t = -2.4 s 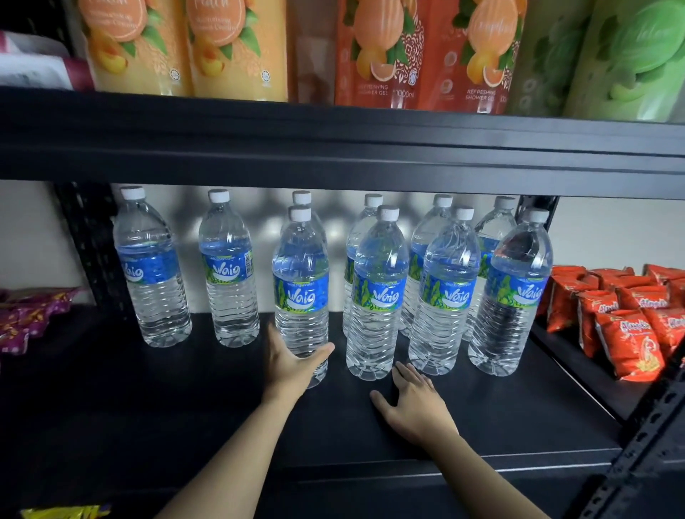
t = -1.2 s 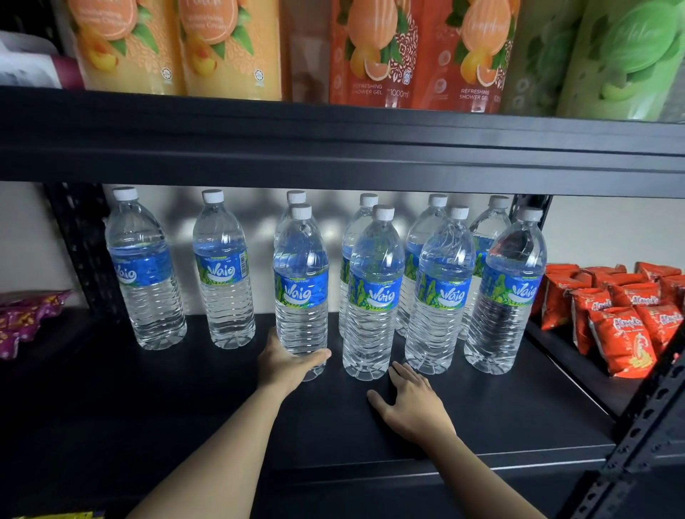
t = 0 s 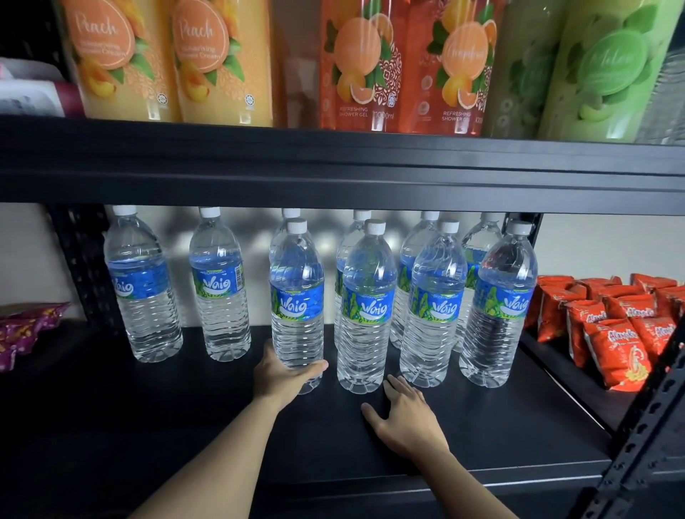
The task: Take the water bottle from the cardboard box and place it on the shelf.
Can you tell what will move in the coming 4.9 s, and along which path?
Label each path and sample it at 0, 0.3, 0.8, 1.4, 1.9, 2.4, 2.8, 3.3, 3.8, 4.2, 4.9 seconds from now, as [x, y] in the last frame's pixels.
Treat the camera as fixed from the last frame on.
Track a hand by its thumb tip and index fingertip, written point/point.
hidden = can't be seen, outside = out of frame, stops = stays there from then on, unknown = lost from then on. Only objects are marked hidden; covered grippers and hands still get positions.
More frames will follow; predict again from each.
left hand: [325, 365]/[290, 346] [314, 395]/[276, 357] outside unknown
right hand: [363, 401]/[383, 372] [368, 396]/[380, 384] outside/[190, 502] unknown

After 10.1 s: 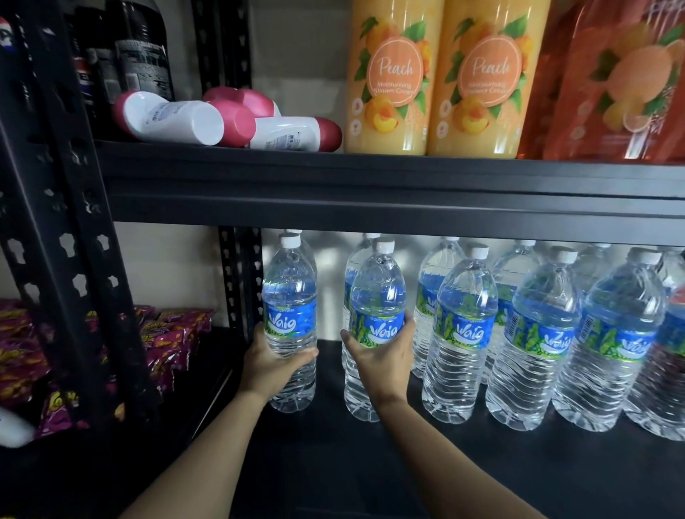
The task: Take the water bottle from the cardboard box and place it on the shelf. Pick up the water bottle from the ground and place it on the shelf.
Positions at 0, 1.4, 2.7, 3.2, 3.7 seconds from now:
clear water bottle with blue label: [290, 324] [291, 325] [353, 352] hidden hidden
clear water bottle with blue label: [376, 330] [372, 333] [427, 353] hidden hidden
left hand: [317, 351]/[283, 325] [316, 357]/[275, 337] [587, 492]/[596, 480] outside outside
right hand: [342, 335]/[394, 310] [344, 367]/[396, 328] [635, 508]/[610, 461] outside outside

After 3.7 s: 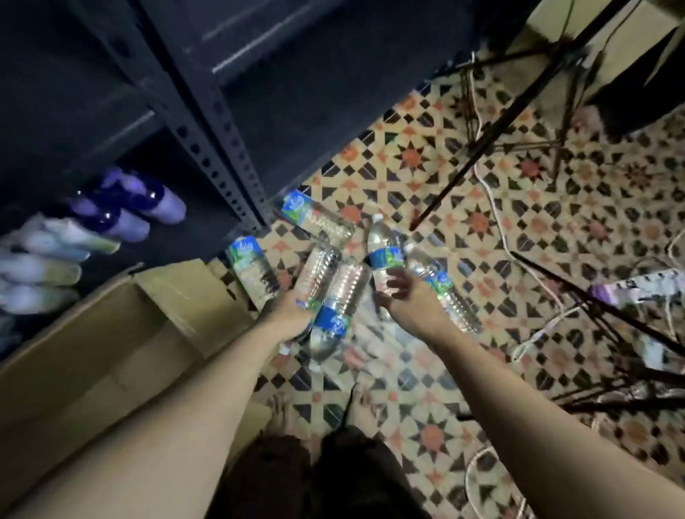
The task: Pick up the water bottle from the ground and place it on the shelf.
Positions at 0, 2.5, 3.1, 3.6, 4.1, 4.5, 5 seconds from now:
clear water bottle with blue label: [336, 310] [335, 371] [325, 331] [310, 326] [322, 332] [330, 297] hidden
clear water bottle with blue label: [311, 285] [344, 319] [370, 328] [367, 326] [385, 328] [424, 312] hidden
left hand: [319, 317]/[307, 308] [349, 338]/[336, 371] [340, 337]/[321, 320] [338, 331]/[296, 321] [341, 344]/[316, 323] [377, 337]/[317, 295] unknown
right hand: [369, 299]/[381, 280] [341, 344]/[344, 303] [358, 337]/[383, 319] [354, 338]/[383, 322] [367, 334]/[394, 325] [388, 338]/[423, 299] unknown

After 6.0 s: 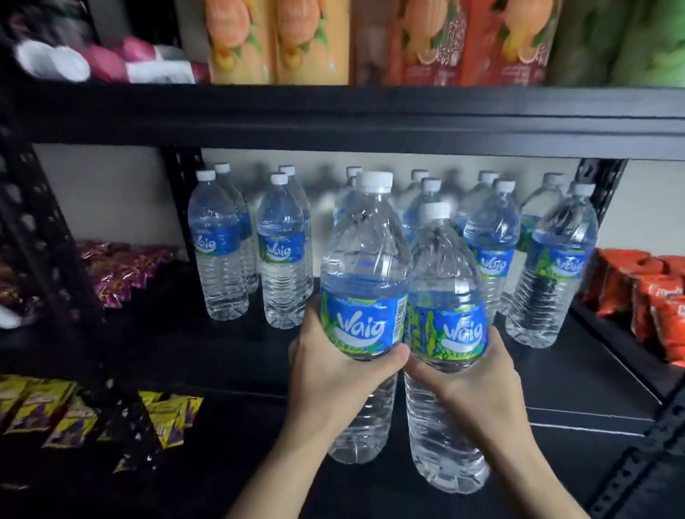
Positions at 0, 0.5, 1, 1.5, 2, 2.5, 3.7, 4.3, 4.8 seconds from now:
clear water bottle with blue label: [364, 318] [382, 277] [458, 290] [497, 297] [508, 294] [517, 293] [504, 283] stops
clear water bottle with blue label: [446, 345] [472, 284] [566, 276] [588, 292] [584, 289] stops
left hand: [403, 354]/[355, 304] [423, 309]/[372, 267] [503, 326]/[452, 284] [543, 325]/[483, 288] [549, 323]/[493, 286] [555, 322]/[499, 283] [530, 339]/[476, 302] [524, 360]/[485, 323] [521, 364]/[483, 328]
right hand: [398, 358]/[444, 327] [434, 296]/[476, 273] [527, 287]/[574, 271] [548, 304]/[593, 288] [542, 307]/[587, 282] [543, 355]/[570, 317] [544, 376]/[572, 349] [544, 376]/[572, 357] [553, 382]/[578, 361]

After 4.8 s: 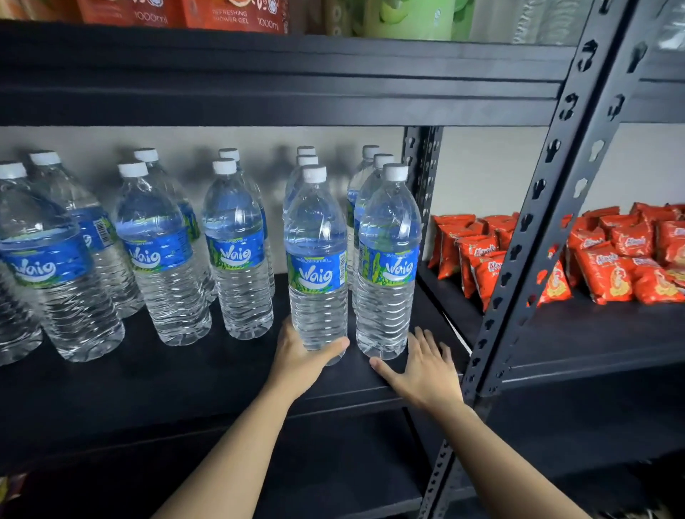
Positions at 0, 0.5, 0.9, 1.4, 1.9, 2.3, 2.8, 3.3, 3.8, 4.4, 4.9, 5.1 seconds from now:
clear water bottle with blue label: hidden outside outside outside outside outside outside outside outside outside [211, 482] [167, 442]
clear water bottle with blue label: hidden outside outside outside outside outside outside outside outside outside [330, 472] [287, 422]
left hand: [345, 347]/[314, 316] [387, 501]/[394, 478] outside outside outside outside outside outside outside outside [274, 512]/[185, 448] [232, 459]/[144, 415]
right hand: [374, 358]/[407, 328] [459, 498]/[454, 476] outside outside outside outside outside outside outside outside outside/[338, 458] [214, 490]/[299, 402]

